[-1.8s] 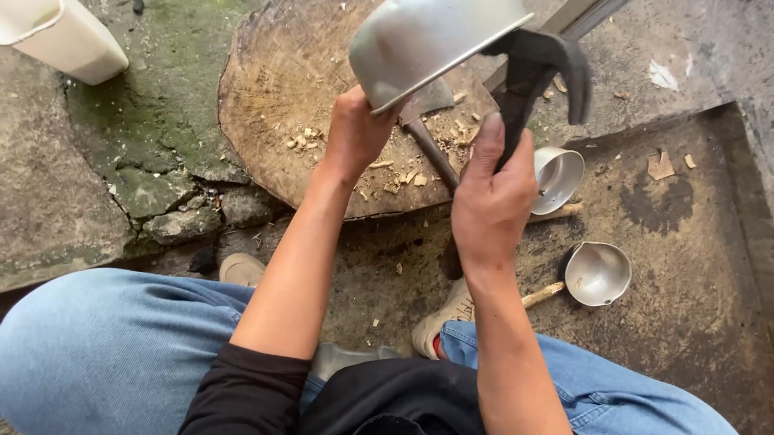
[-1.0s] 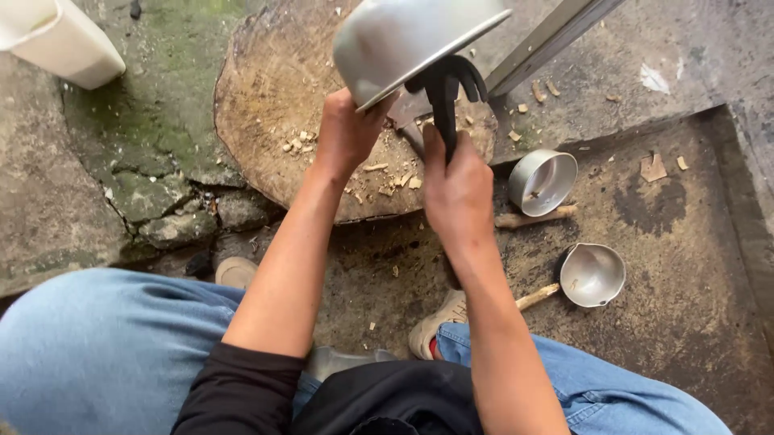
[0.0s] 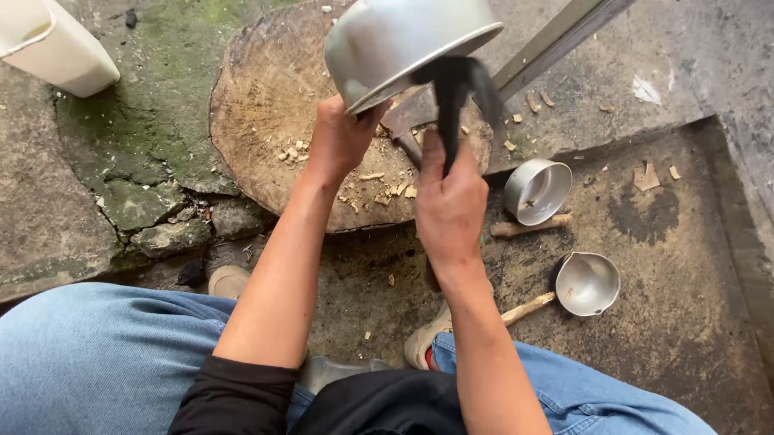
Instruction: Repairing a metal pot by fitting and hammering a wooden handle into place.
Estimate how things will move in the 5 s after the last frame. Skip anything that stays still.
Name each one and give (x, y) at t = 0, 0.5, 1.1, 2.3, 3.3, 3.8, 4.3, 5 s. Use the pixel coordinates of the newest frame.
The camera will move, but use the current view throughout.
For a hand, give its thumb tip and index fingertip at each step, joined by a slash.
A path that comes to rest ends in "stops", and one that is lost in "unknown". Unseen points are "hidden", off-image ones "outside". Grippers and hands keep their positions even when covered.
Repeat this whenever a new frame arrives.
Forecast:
large aluminum pot with wooden handle: (406, 43) (399, 40) (398, 37) (367, 12) (380, 11) (384, 10) (383, 5) (369, 13)
black claw hammer: (449, 130) (474, 115) (457, 115) (428, 109) (434, 87) (420, 79) (406, 81) (419, 77)
left hand: (386, 93)/(388, 99) (376, 91)/(379, 95) (375, 93)/(378, 94) (361, 87)/(362, 81) (355, 102)/(359, 61) (356, 103)/(356, 61) (353, 102)/(348, 64) (341, 96)/(342, 60)
right hand: (445, 133)/(444, 148) (438, 126)/(444, 147) (422, 123)/(426, 140) (416, 118)/(421, 129) (436, 91)/(456, 102) (417, 77)/(436, 93) (407, 79)/(418, 91) (406, 91)/(420, 106)

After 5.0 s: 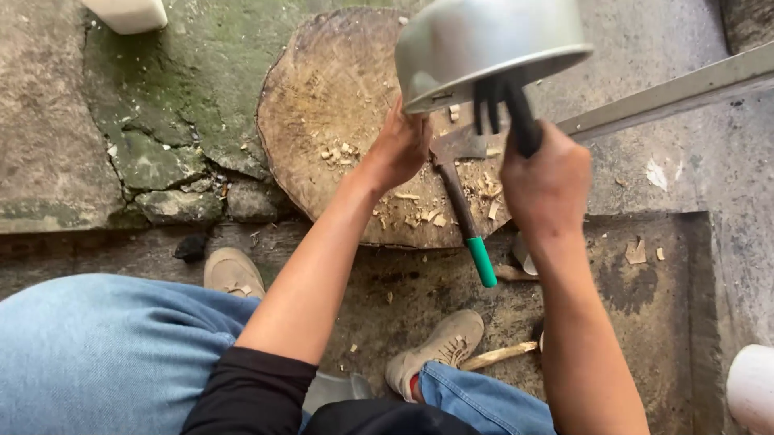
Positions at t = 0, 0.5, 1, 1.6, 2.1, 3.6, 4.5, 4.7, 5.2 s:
large aluminum pot with wooden handle: (489, 46) (466, 57) (461, 48) (469, 54) (455, 49) (455, 50) (479, 43) (461, 48) (478, 40)
black claw hammer: (522, 124) (536, 161) (520, 168) (484, 171) (476, 174) (521, 145) (475, 130) (506, 124) (512, 136)
left hand: (428, 113)/(443, 80) (438, 119)/(446, 104) (450, 98)/(454, 95) (445, 100)/(448, 97) (435, 101)/(436, 90) (445, 105)/(450, 99) (445, 107)/(451, 95) (448, 103)/(452, 86) (450, 106)/(450, 89)
right hand: (505, 133)/(511, 151) (509, 162)/(504, 182) (537, 161)/(485, 197) (502, 159)/(465, 201) (497, 162)/(463, 202) (504, 151)/(529, 159) (475, 138)/(494, 157) (482, 140)/(495, 163) (499, 158)/(502, 180)

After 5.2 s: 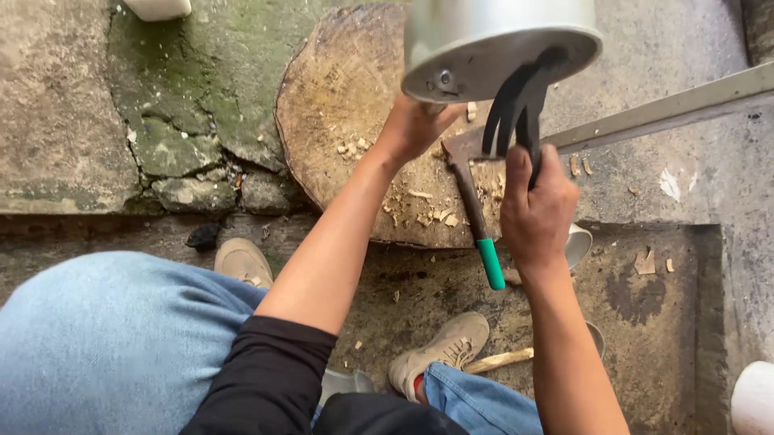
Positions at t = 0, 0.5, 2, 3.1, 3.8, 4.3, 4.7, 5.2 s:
large aluminum pot with wooden handle: (498, 41) (497, 63) (438, 63) (431, 53) (463, 31) (452, 21) (470, 16) (471, 30)
black claw hammer: (527, 135) (523, 184) (505, 209) (492, 178) (591, 192) (578, 182) (537, 174) (503, 124)
left hand: (466, 105)/(467, 88) (461, 120)/(466, 120) (478, 99)/(478, 109) (476, 103)/(472, 111) (475, 88)/(469, 92) (419, 70)/(427, 76) (403, 26)/(406, 19) (404, 54)/(403, 22)
right hand: (514, 156)/(514, 179) (539, 187)/(497, 196) (534, 186)/(488, 197) (518, 174)/(484, 193) (594, 193)/(570, 170) (550, 193)/(571, 165) (532, 178)/(538, 190) (491, 146)/(522, 153)

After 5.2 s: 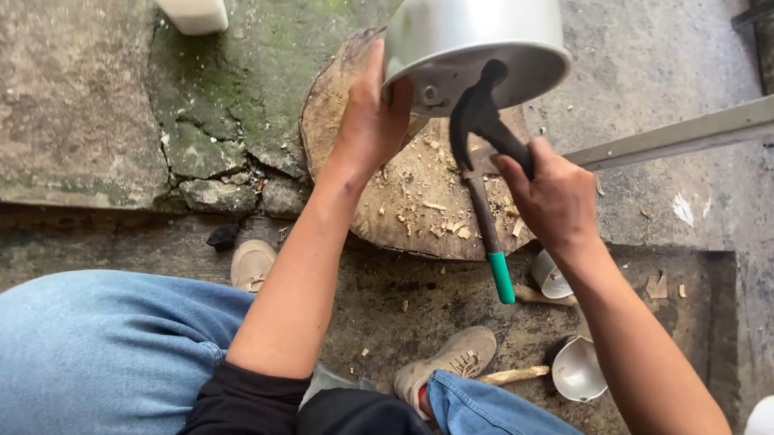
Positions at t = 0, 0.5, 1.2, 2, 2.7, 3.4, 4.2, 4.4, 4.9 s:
large aluminum pot with wooden handle: (474, 51) (477, 53) (483, 46) (467, 38) (481, 48) (440, 38) (470, 54) (462, 54) outside
black claw hammer: (505, 143) (512, 144) (515, 157) (473, 150) (510, 163) (566, 174) (484, 175) (500, 177) (506, 207)
left hand: (408, 72)/(408, 42) (408, 87)/(396, 52) (415, 80)/(403, 57) (410, 67)/(393, 53) (414, 78)/(399, 62) (409, 69)/(384, 46) (419, 79)/(385, 43) (427, 88)/(392, 49) (445, 99)/(439, 81)
right hand: (492, 163)/(525, 172) (506, 157)/(529, 162) (479, 184)/(497, 187) (463, 160)/(464, 164) (502, 169)/(485, 189) (523, 189)/(504, 204) (500, 176)/(456, 201) (492, 182)/(454, 204) (508, 203)/(488, 213)

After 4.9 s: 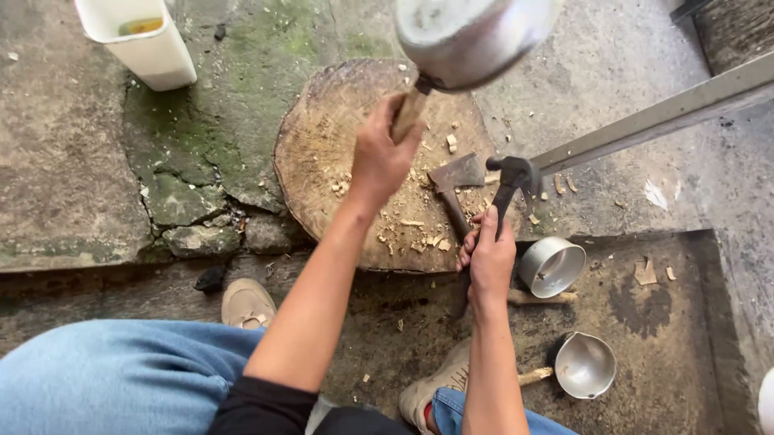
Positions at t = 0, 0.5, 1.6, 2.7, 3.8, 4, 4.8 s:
large aluminum pot with wooden handle: (474, 34) outside outside (509, 30) (454, 93) (458, 92) (463, 95)
black claw hammer: (495, 215) (488, 157) hidden (441, 228) (463, 199) (459, 200) (443, 191)
left hand: (426, 125)/(418, 110) (481, 125)/(463, 73) (529, 155)/(541, 121) (464, 139)/(469, 142) (421, 140)/(420, 134) (423, 142)/(420, 138) (417, 143)/(418, 146)
right hand: (496, 212)/(479, 223) (433, 216)/(448, 204) (449, 253)/(465, 243) (432, 243)/(450, 231) (456, 213)/(455, 225) (452, 207)/(458, 216) (454, 203)/(464, 211)

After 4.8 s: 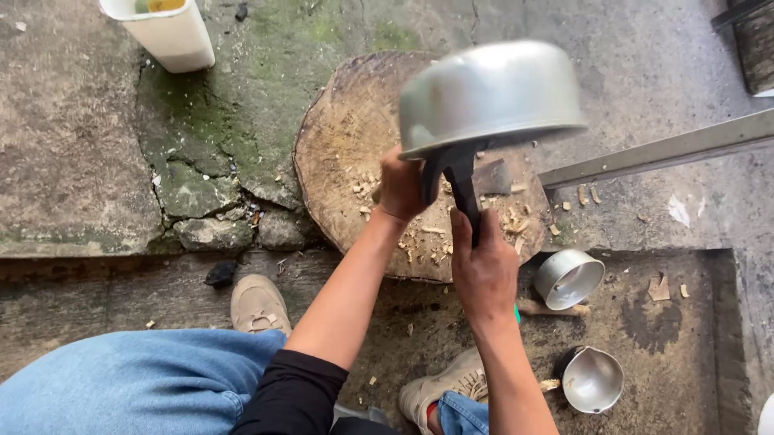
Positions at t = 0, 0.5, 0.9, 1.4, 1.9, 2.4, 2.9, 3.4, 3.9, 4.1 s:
large aluminum pot with wooden handle: (490, 99) (483, 89) (491, 96) (476, 90) (479, 85) (476, 91) (460, 85) (473, 94) (474, 97) (458, 89)
black claw hammer: (466, 203) (520, 222) (488, 215) (484, 211) (461, 196) (498, 208) (471, 202) (475, 203) (499, 206) (468, 202)
right hand: (478, 218)/(485, 225) (499, 230)/(497, 231) (482, 228)/(480, 231) (465, 221)/(470, 230) (471, 218)/(473, 225) (465, 222)/(468, 228) (460, 215)/(469, 225) (477, 224)/(479, 227) (469, 227)/(473, 232) (467, 217)/(477, 218)

